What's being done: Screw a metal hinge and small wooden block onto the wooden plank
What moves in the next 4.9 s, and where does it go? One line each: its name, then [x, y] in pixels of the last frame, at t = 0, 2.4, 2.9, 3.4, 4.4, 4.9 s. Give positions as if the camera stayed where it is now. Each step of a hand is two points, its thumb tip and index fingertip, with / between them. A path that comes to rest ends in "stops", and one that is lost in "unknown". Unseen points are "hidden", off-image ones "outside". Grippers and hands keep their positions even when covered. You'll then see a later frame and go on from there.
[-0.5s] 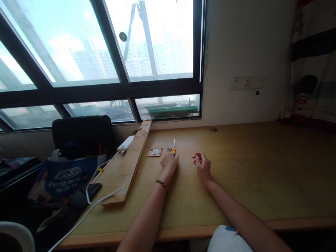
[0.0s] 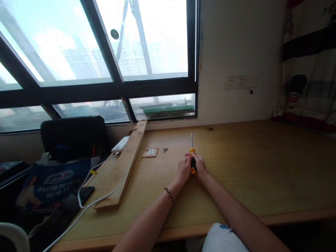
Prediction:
yellow and black screwdriver: [193, 158] [247, 158] stops
left hand: [191, 155]/[195, 160] [195, 162]/[192, 170] [195, 162]/[192, 170] [195, 162]/[193, 170] [195, 162]/[194, 170] [192, 160]/[191, 167]

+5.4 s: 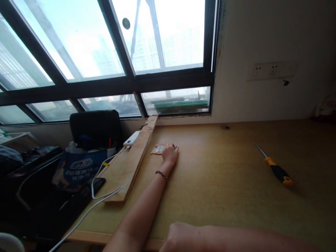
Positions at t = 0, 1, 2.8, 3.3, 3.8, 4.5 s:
bunch of small metal screws: [175, 147] [177, 147] [192, 148] [193, 148] [193, 148] [206, 155]
left hand: [178, 147]/[174, 147] [177, 148]/[175, 150] [190, 150]/[189, 149] [191, 150]/[189, 150] [192, 149]/[191, 150] [205, 157]/[206, 158]

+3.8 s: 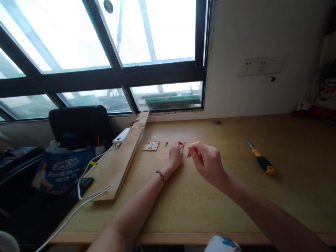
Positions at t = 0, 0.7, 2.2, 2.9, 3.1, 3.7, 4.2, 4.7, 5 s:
bunch of small metal screws: [185, 143] [197, 150] hidden [237, 149] stops
bunch of small metal screws: [166, 143] [166, 143] [167, 143] [185, 143] [196, 150] [200, 149] hidden hidden hidden
left hand: [183, 145]/[183, 145] [196, 152]/[197, 153] [166, 144]/[164, 145] [184, 144]/[184, 146] [197, 150]/[197, 154] [199, 154]/[200, 153] [196, 153]/[197, 151] stops
right hand: [190, 152]/[188, 157] [197, 151]/[196, 150] [234, 148]/[235, 146] [209, 144]/[210, 149] [197, 150]/[197, 154] [200, 150]/[198, 151] [227, 146]/[228, 148] stops

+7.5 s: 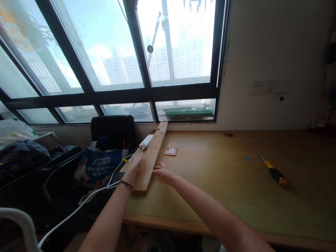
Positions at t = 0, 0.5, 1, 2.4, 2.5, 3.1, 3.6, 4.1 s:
long wooden plank: [152, 155] [153, 155] [190, 155] [207, 158] stops
right hand: [150, 172]/[155, 162] [155, 167]/[160, 163] [195, 169]/[194, 166] [214, 172]/[214, 167] [215, 172]/[215, 167] [226, 170]/[226, 170] [255, 161]/[259, 168] [190, 152]/[189, 151]

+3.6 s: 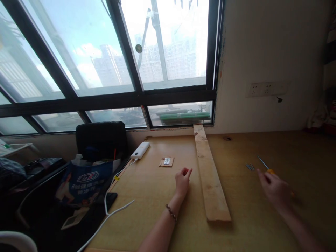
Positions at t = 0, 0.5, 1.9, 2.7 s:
metal hinge: [168, 162] [168, 162] [188, 161] [191, 162]
small flat wooden block: [166, 162] [166, 162] [190, 158] [184, 157]
left hand: [192, 169]/[190, 175] [178, 164]/[181, 168] [192, 164]/[188, 158] [185, 159]/[190, 159]
right hand: [260, 172]/[264, 180] [188, 164]/[187, 163] [190, 160]/[188, 159] [190, 160]/[190, 159]

